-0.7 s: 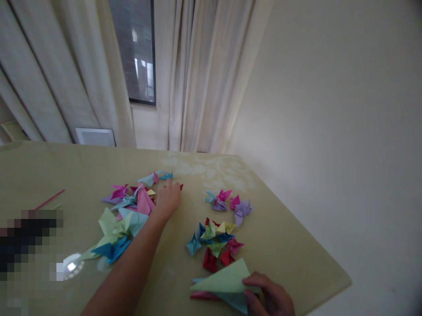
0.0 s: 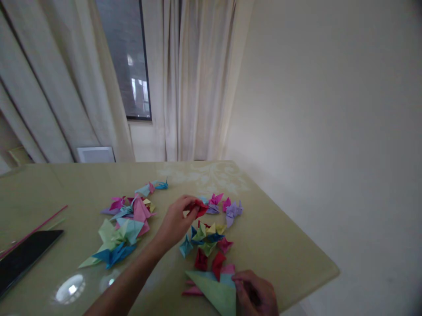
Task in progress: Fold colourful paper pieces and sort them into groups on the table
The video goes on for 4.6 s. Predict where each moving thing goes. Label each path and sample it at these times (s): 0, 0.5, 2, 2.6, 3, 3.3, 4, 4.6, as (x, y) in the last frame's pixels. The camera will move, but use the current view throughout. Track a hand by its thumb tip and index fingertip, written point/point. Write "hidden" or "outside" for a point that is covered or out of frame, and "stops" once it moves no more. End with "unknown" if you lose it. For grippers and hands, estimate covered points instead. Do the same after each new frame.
light green paper plane: (219, 292) (216, 282) stops
red paper crane: (200, 209) (191, 243) (219, 204) (218, 204) (210, 218) stops
pink paper plane: hidden hidden hidden hidden hidden (168, 227) (179, 229) (196, 314)
left hand: (198, 208)/(203, 207) (192, 239)/(192, 240) (160, 223)/(160, 218) (142, 223)/(133, 225) (140, 214)/(138, 218) (169, 219)/(167, 220) (174, 220)/(177, 227) (152, 222)/(149, 220)
right hand: (236, 283)/(231, 284) (199, 254)/(194, 234) (221, 202)/(220, 202) (220, 201)/(221, 201) (219, 203)/(218, 203) (211, 212)/(210, 208) (204, 226)/(200, 227) (225, 275)/(226, 281)

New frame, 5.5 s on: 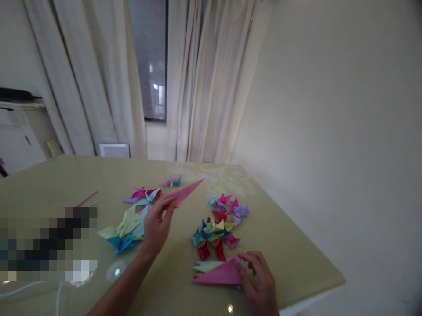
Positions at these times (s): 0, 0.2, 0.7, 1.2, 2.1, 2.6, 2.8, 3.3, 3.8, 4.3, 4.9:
pink paper plane: (181, 194) (207, 211) (233, 243) (228, 269) (226, 266) (219, 267) (218, 266) (218, 266) (218, 266) hidden hidden
pink paper plane: (164, 196) (164, 196) (164, 196) (164, 196) (164, 196) (151, 208) (163, 207) (175, 213) (207, 221) (230, 260) (225, 265)
left hand: (175, 202)/(176, 197) (193, 215)/(193, 209) (216, 258)/(222, 254) (211, 253)/(213, 250) (217, 277)/(216, 263) (166, 218)/(164, 216) (164, 220)/(168, 220) (168, 217)/(169, 220) (192, 226)/(200, 218) (218, 268)/(224, 253) (220, 278)/(213, 265)
right hand: (239, 263)/(237, 257) (242, 265)/(243, 252) (228, 252)/(226, 249) (221, 272)/(229, 279) (222, 263)/(222, 254) (220, 265)/(222, 253) (220, 264)/(222, 252) (217, 265)/(218, 242) (229, 261)/(232, 239) (235, 252)/(236, 253) (220, 267)/(225, 261)

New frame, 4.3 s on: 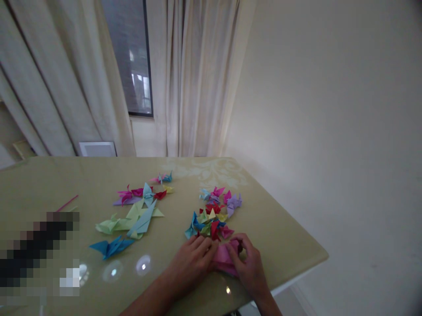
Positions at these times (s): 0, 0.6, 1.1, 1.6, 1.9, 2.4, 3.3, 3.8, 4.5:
pink paper plane: (224, 254) (219, 259) (214, 266) (207, 265) (207, 265) (207, 265) hidden hidden hidden
light blue paper plane: (143, 220) (143, 220) (143, 220) (157, 212) (164, 208) (203, 246) (218, 262) (218, 261) (221, 260)
light green paper pinwheel: (135, 215) (135, 215) (135, 215) (135, 215) (135, 215) (135, 215) (135, 215) (141, 212) (189, 217)
left hand: (214, 260)/(218, 245) (216, 269)/(209, 257) (212, 255)/(206, 249) (148, 214)/(149, 213) (170, 201)/(163, 205) (197, 228)/(196, 233) (209, 274)/(207, 262) (147, 216)/(147, 207) (182, 220)/(190, 214)
right hand: (229, 243)/(230, 243) (215, 259)/(219, 252) (217, 253)/(220, 253) (225, 253)/(226, 255) (230, 253)/(228, 253) (199, 281)/(208, 252) (227, 250)/(233, 252) (229, 251)/(231, 244) (199, 226)/(200, 201)

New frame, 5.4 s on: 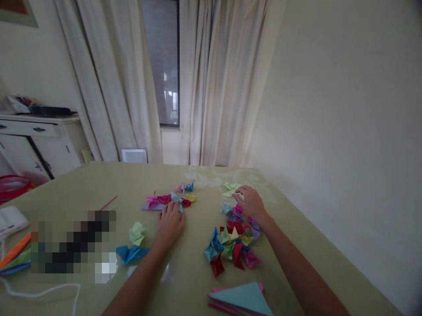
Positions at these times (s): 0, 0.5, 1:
light blue paper crane: (176, 200) (218, 218) (251, 202)
left hand: (181, 213)/(179, 204) (203, 231)/(215, 225) (195, 217)/(198, 205)
right hand: (234, 194)/(235, 196) (225, 227)/(222, 218) (251, 206)/(251, 205)

